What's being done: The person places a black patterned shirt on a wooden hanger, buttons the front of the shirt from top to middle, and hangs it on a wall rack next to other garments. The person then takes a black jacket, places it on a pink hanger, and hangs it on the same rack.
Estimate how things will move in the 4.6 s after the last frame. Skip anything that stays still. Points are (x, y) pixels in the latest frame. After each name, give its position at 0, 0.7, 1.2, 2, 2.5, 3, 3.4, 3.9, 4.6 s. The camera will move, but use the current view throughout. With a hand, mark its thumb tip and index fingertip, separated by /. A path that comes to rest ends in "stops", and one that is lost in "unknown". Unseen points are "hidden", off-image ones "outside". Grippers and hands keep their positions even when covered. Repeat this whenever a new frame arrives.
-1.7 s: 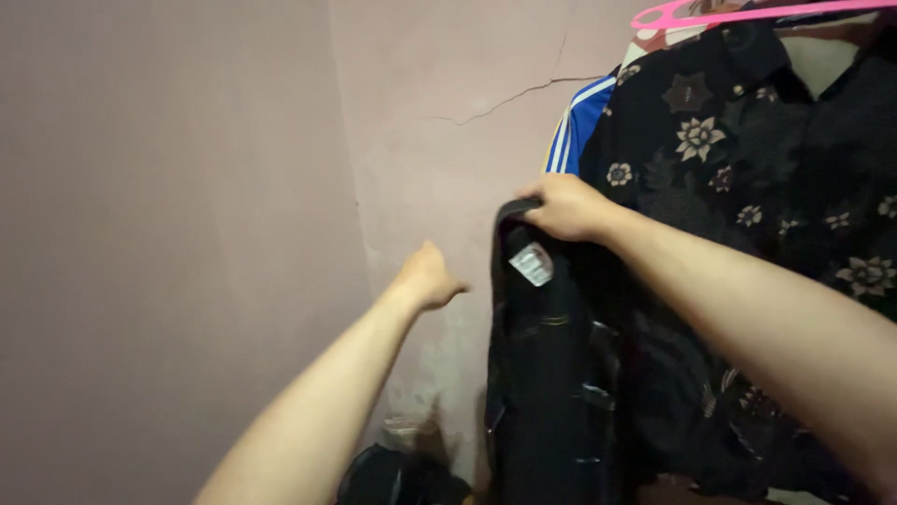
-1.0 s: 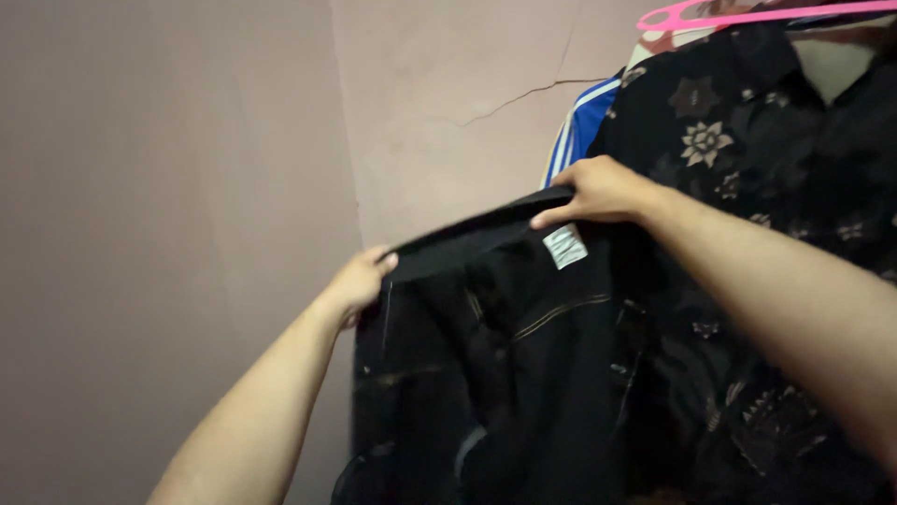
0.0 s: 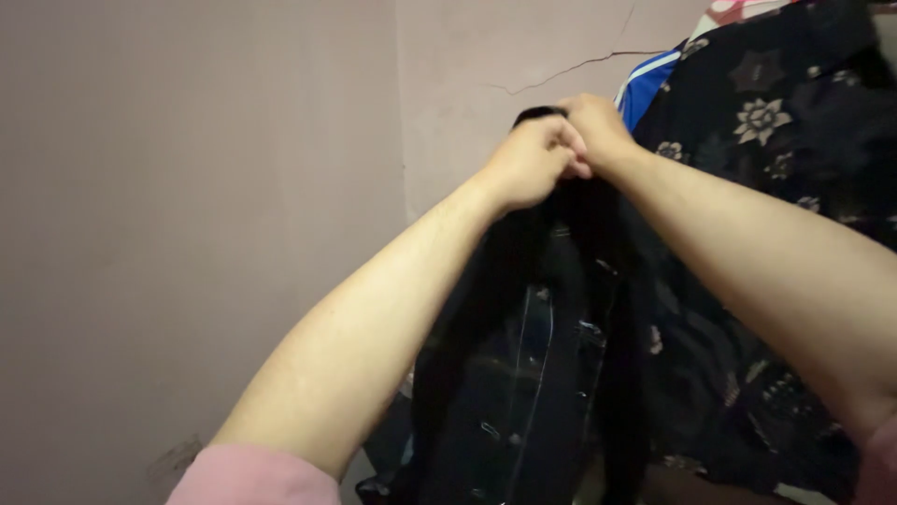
black denim jacket: (526, 344) (560, 325) (636, 322) (585, 300) (651, 298) (771, 235) (800, 136) (747, 147) (701, 199)
pink plastic hanger: (736, 7) (736, 7) (736, 7) (736, 7) (736, 7) (736, 7) outside outside outside
left hand: (577, 148)/(589, 148) (577, 135)/(584, 161) (494, 288)/(505, 286) (585, 113)/(593, 93) (681, 138)/(657, 130) (660, 137)/(654, 135) (882, 19)/(879, 40) (815, 3)/(796, 2) (791, 32)/(785, 32)
right hand: (556, 125)/(549, 119) (622, 121)/(615, 96) (814, 72)/(832, 47) (613, 149)/(628, 125) (792, 130)/(766, 144) outside outside outside outside

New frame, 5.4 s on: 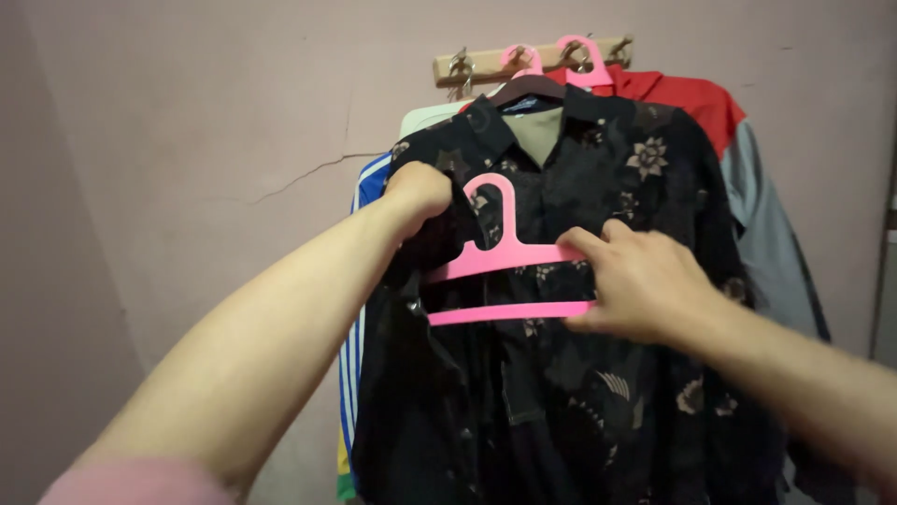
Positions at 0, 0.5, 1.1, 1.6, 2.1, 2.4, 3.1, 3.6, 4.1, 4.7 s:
black denim jacket: (428, 379) (417, 366) (428, 331) (535, 323) (505, 287) (522, 270) (569, 182) (553, 171) (555, 173) (582, 158)
pink plastic hanger: (505, 274) (532, 243) (490, 119) (472, 245) (502, 173) (529, 171) (571, 77) (540, 76) (544, 91) (545, 93)
left hand: (444, 188)/(441, 200) (487, 245)/(466, 167) (448, 142)/(435, 91) (441, 245)/(422, 174) (469, 178)/(445, 119) (497, 162)/(482, 117) (536, 119)/(523, 77) (528, 94)/(506, 57) (519, 3)/outside (531, 20)/(527, 28)
right hand: (572, 321)/(560, 242) (601, 303)/(594, 219) (493, 331)/(531, 313) (678, 129)/(672, 149) (627, 122)/(604, 109) (600, 163)/(579, 118) (613, 64)/(605, 45) (587, 66)/(578, 50) (592, 85)/(582, 72) (594, 84)/(587, 72)

